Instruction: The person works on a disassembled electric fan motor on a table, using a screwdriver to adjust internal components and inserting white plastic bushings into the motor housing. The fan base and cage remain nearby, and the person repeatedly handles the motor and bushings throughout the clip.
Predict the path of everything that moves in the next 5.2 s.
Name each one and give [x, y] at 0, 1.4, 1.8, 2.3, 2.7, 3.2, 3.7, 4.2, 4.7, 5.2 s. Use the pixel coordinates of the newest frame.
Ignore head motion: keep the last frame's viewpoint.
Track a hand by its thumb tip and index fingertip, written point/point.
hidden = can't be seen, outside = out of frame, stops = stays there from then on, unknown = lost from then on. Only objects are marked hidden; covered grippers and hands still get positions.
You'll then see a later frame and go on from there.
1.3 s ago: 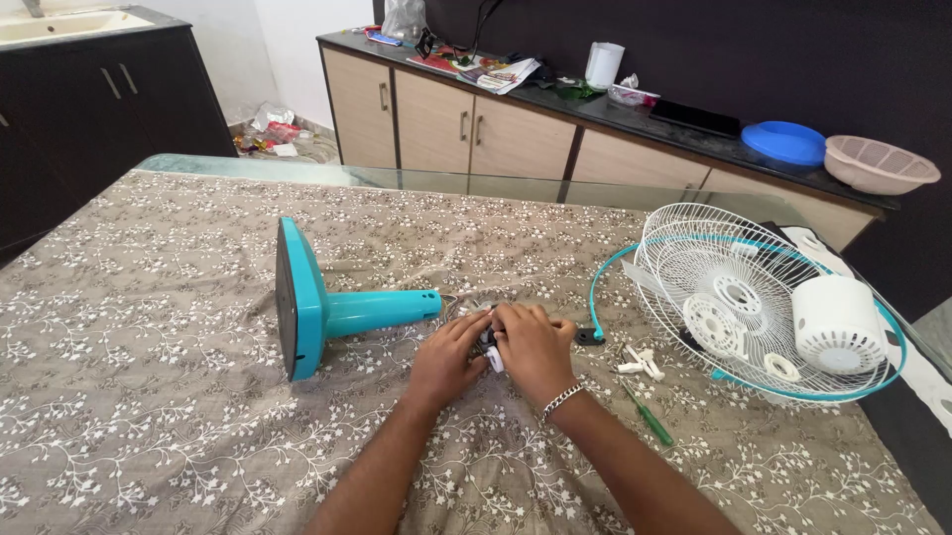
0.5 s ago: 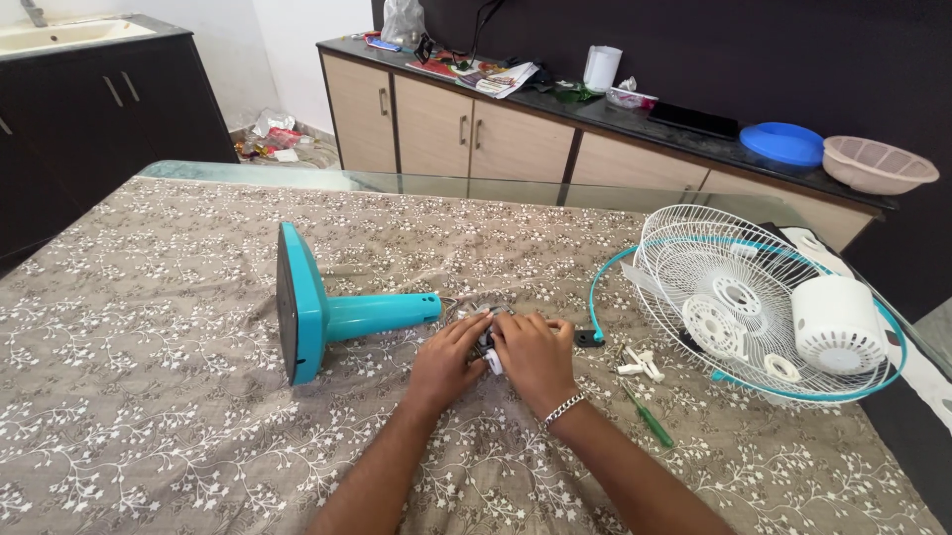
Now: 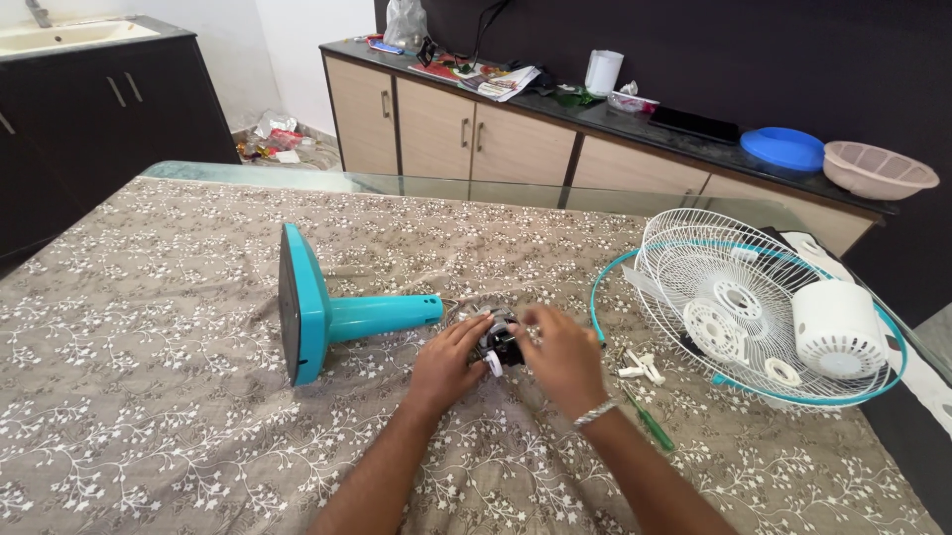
fan motor: [501, 340] [488, 319] [486, 313] stops
green screwdriver: [650, 424] [532, 316] [507, 328] [501, 347] [501, 348] [485, 319] [481, 321] hidden hidden hidden
left hand: [482, 365]/[491, 317] [479, 352]/[472, 315] [479, 348]/[472, 314] [477, 347]/[466, 301] [478, 349]/[467, 304] [480, 345]/[475, 310] [472, 345]/[468, 305] [481, 345]/[476, 308] stops
right hand: [511, 330]/[525, 324] [524, 321]/[523, 312] [491, 342]/[503, 324] [481, 352]/[490, 337] [484, 349]/[493, 338] [483, 342]/[487, 331] [485, 353]/[475, 346] [480, 344]/[474, 327] [486, 352]/[476, 337] [480, 351]/[473, 339]

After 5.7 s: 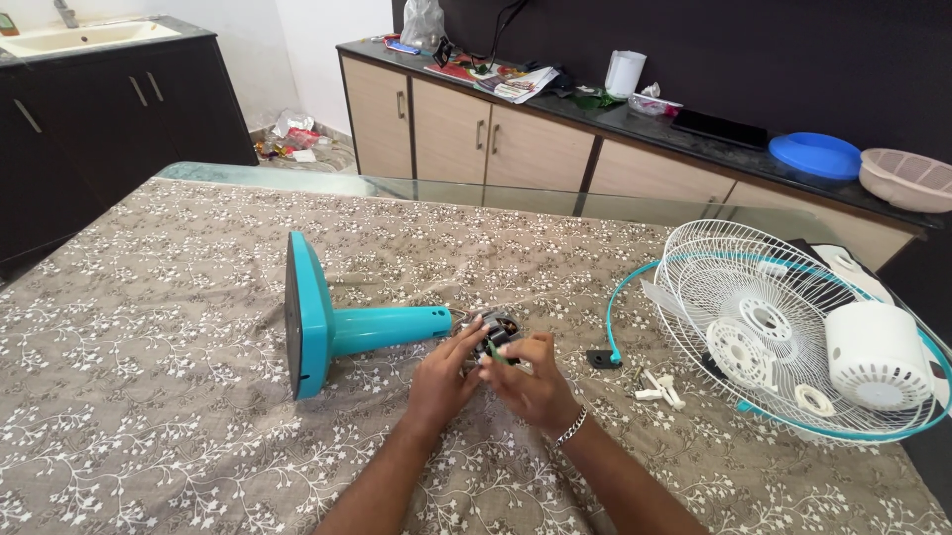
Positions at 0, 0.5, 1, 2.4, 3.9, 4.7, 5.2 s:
left hand: [487, 369]/[486, 325] [488, 368]/[488, 326] [486, 364]/[470, 314] [479, 364]/[485, 322] [483, 368]/[487, 329] [487, 368]/[485, 328] [492, 373]/[479, 330]
right hand: [492, 376]/[482, 363] [499, 379]/[485, 364] [504, 388]/[492, 372] [484, 381]/[476, 370] [491, 387]/[481, 375] [498, 373]/[489, 358] [495, 368]/[504, 343]

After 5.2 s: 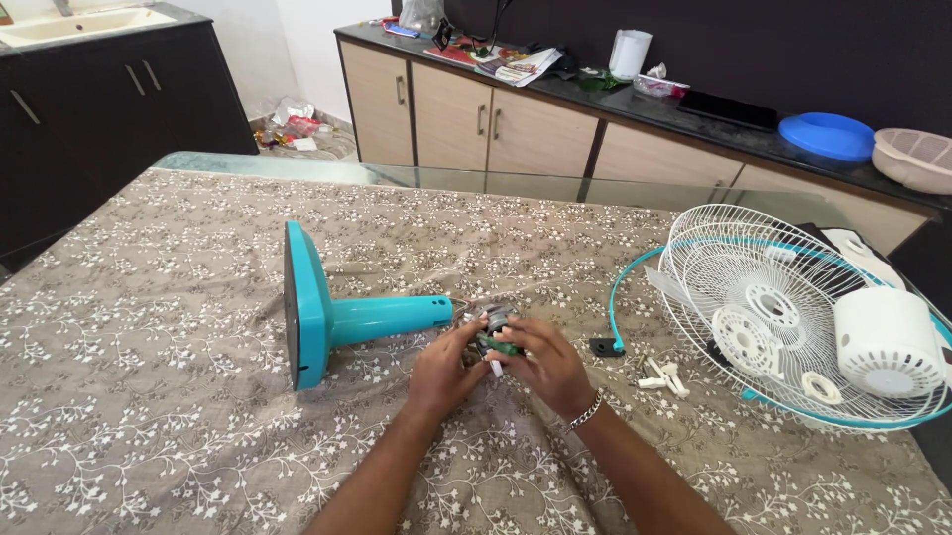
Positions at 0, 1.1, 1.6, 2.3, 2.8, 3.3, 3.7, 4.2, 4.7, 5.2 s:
fan motor: [497, 324] [497, 324] [496, 321] [495, 318] [494, 319] [493, 320] [495, 322] [514, 339] [520, 358] [525, 360]
green screwdriver: [503, 346] [497, 369] [491, 342] hidden hidden [483, 336] [500, 357] [532, 374] [542, 392] [541, 402]
left hand: [493, 365]/[479, 322] [487, 361]/[474, 321] [486, 358]/[475, 321] [484, 355]/[478, 321] [482, 353]/[475, 319] [477, 353]/[474, 317] [485, 358]/[476, 320] [497, 376]/[504, 334] [528, 410]/[516, 342] [520, 379]/[536, 343]
right hand: [494, 360]/[503, 334] [486, 383]/[497, 365] [497, 366]/[490, 357] [492, 365]/[473, 343] [493, 368]/[477, 353] [490, 367]/[489, 359] [483, 368]/[502, 354] [525, 376]/[545, 376] [536, 402]/[559, 395] [545, 417]/[551, 425]

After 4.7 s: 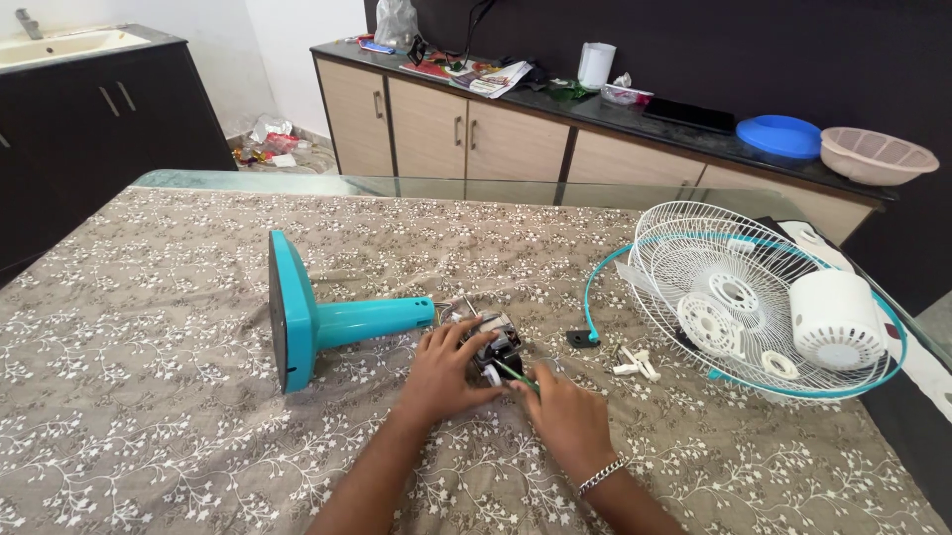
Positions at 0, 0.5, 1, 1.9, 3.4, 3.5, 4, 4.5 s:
green screwdriver: [521, 377] [520, 388] [520, 385] [520, 381] [510, 369] [513, 372] [548, 384] [613, 398]
left hand: [507, 394]/[494, 332] [499, 367]/[513, 332] [494, 367]/[512, 339] [494, 363]/[509, 335] [491, 361]/[505, 333] [491, 360]/[505, 333] [502, 374]/[504, 336] [521, 392]/[505, 333]
right hand: [515, 387]/[536, 381] [524, 400]/[530, 409] [524, 395]/[529, 407] [518, 391]/[510, 395] [515, 378]/[510, 395] [517, 370]/[512, 386] [543, 371]/[532, 387] [597, 404]/[609, 402]

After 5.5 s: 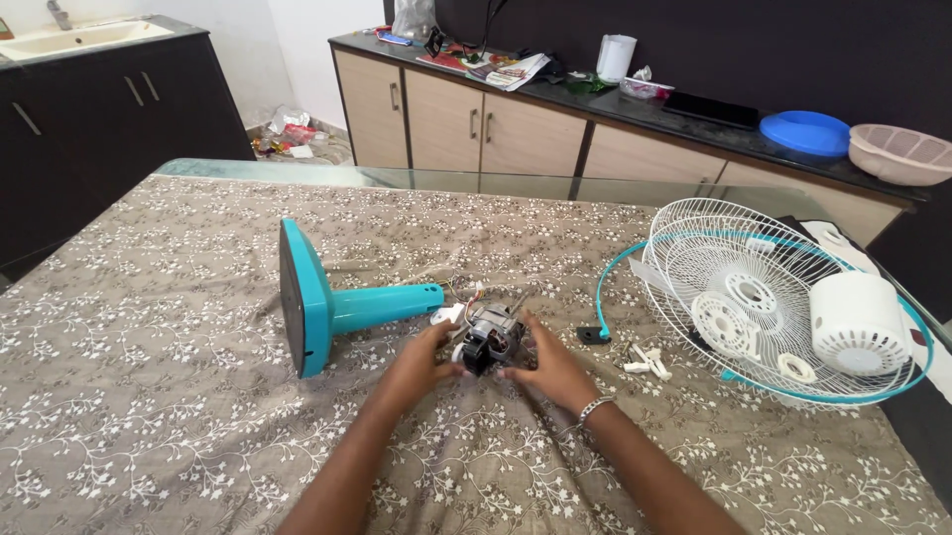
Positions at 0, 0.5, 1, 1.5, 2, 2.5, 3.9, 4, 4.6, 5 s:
black plastic gearbox cover: [593, 334] [590, 333] [587, 332] [505, 322] [459, 346] [454, 337] stops
left hand: [464, 372]/[458, 327] [453, 368]/[457, 314] [463, 368]/[461, 312] [453, 353]/[443, 329] [448, 362]/[445, 350] [446, 353]/[440, 339] [470, 351]/[460, 325] stops
right hand: [503, 375]/[526, 313] [556, 340]/[555, 325] [589, 343]/[579, 319] [511, 329]/[507, 315] [473, 353]/[472, 336] [470, 367]/[466, 354] [550, 321]/[551, 317] [579, 310]/[584, 311] [622, 343]/[628, 337] [615, 343]/[622, 334]

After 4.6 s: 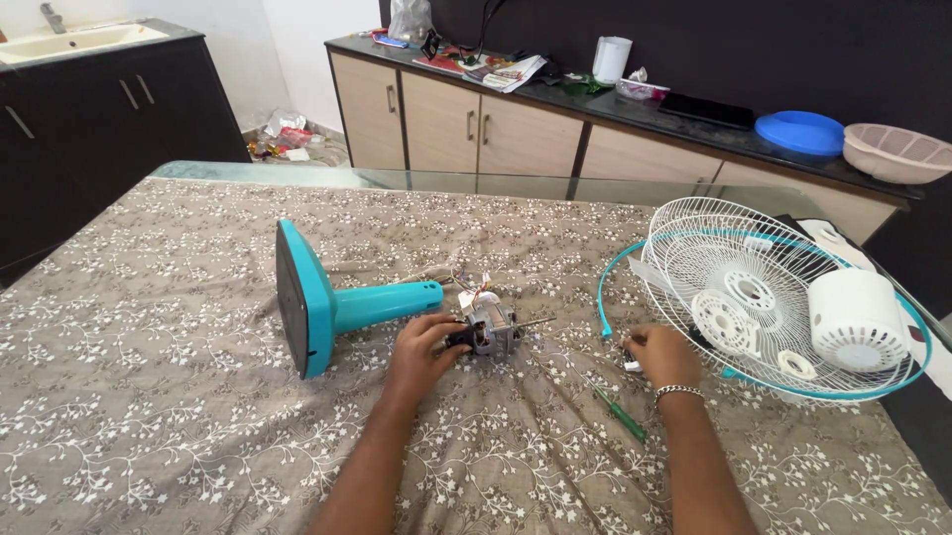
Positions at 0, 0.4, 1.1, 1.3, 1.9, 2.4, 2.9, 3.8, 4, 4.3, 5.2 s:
black plastic gearbox cover: [461, 337] [463, 336] [464, 342] [463, 346] [466, 340] [463, 338] [462, 337] [460, 336] [442, 331] [442, 328] [497, 392]
left hand: [467, 349]/[461, 326] [466, 348]/[462, 329] [469, 356]/[468, 331] [468, 372]/[470, 332] [470, 354]/[469, 332] [471, 348]/[466, 326] [470, 348]/[464, 330] [463, 354]/[460, 340] [437, 329]/[435, 323] [431, 331]/[430, 314] [488, 397]/[494, 371]
right hand: [625, 344]/[630, 338] [618, 344]/[624, 335] [562, 327]/[557, 322] [528, 339]/[521, 334] [580, 340]/[580, 335] [629, 330]/[636, 333] [634, 367]/[638, 368] [631, 365]/[641, 368] [645, 341]/[646, 348] [640, 333]/[643, 331] [658, 333]/[659, 332]

